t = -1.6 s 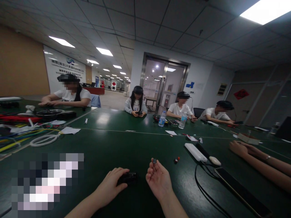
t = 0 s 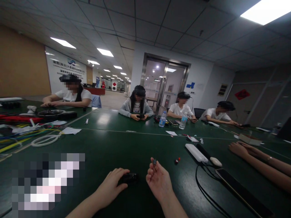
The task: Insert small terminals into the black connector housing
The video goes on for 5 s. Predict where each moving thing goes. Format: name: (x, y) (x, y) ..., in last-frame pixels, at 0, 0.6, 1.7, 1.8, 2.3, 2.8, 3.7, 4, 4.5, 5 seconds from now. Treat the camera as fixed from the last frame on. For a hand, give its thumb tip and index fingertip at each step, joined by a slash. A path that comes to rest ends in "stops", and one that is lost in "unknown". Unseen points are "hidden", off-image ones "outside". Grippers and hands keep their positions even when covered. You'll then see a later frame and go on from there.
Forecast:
black connector housing: (129, 178) (129, 178) (128, 177) (129, 178) (129, 177) (129, 177) (128, 178) (129, 178) (131, 177) (133, 171)
small gray metal terminal: (154, 162) (155, 161) (154, 162) (154, 162) (154, 162) (148, 163) (135, 174) (131, 178) (132, 178) (134, 172)
left hand: (125, 184)/(130, 172) (125, 184)/(130, 172) (125, 185)/(130, 171) (125, 185)/(130, 172) (125, 184)/(130, 171) (126, 185)/(130, 172) (125, 185)/(130, 171) (126, 185)/(130, 171) (125, 183)/(131, 171) (128, 174)/(126, 159)
right hand: (156, 161)/(153, 159) (156, 161)/(153, 159) (156, 161)/(154, 160) (156, 161)/(154, 160) (156, 161)/(153, 160) (150, 162)/(148, 162) (133, 186)/(129, 180) (133, 184)/(129, 178) (136, 186)/(135, 169) (137, 178)/(136, 165)

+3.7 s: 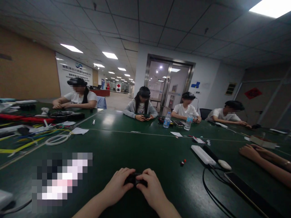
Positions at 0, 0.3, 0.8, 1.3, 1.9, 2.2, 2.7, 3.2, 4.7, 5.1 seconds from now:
black connector housing: (134, 179) (135, 178) (136, 177) (138, 172) (137, 173) (137, 173) (137, 173) (137, 174) stops
left hand: (131, 185)/(136, 171) (132, 185)/(136, 172) (131, 183)/(137, 172) (134, 174)/(132, 159) (137, 179)/(138, 165) (136, 179)/(137, 168) (136, 178)/(137, 166) (134, 175)/(137, 167) (132, 170)/(138, 173) (132, 170)/(138, 172)
right hand: (139, 186)/(135, 180) (139, 185)/(135, 179) (142, 186)/(140, 169) (142, 179)/(142, 166) (141, 180)/(139, 171) (141, 180)/(139, 172) (141, 180)/(139, 173) (141, 182)/(138, 174) (140, 184)/(136, 178) (140, 184)/(136, 177)

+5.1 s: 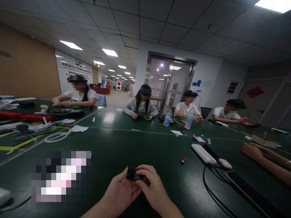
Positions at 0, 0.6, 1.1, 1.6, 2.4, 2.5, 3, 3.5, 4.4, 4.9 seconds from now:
black connector housing: (134, 174) (135, 175) (135, 173) (134, 174) (134, 172) (135, 172) (135, 171) (134, 174) (133, 179) (132, 180)
small gray metal terminal: (137, 177) (146, 169) (152, 163) (154, 163) (156, 163) (156, 163) (154, 164) (153, 165) (154, 163) (155, 163)
left hand: (132, 168)/(137, 171) (132, 168)/(140, 169) (131, 166)/(137, 166) (130, 166)/(134, 165) (131, 166)/(133, 163) (131, 167)/(133, 163) (136, 175)/(135, 165) (138, 182)/(137, 169) (130, 184)/(136, 173) (127, 188)/(135, 175)
right hand: (140, 182)/(135, 176) (142, 175)/(140, 169) (154, 163)/(152, 158) (157, 162)/(153, 159) (158, 161)/(154, 159) (158, 161)/(154, 159) (158, 161)/(154, 160) stops

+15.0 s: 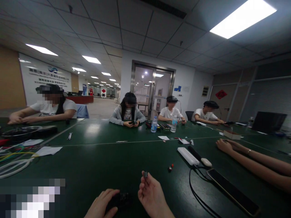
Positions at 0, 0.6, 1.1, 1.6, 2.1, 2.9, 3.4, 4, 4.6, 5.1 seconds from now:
right hand: (147, 172)/(144, 173) (146, 173)/(144, 174) (148, 173)/(146, 174) (149, 173)/(146, 174) (148, 173)/(146, 174) (148, 174)/(145, 173) (149, 173)/(146, 173) (149, 173)/(146, 173) (143, 176)/(142, 174) (126, 209)/(120, 205)

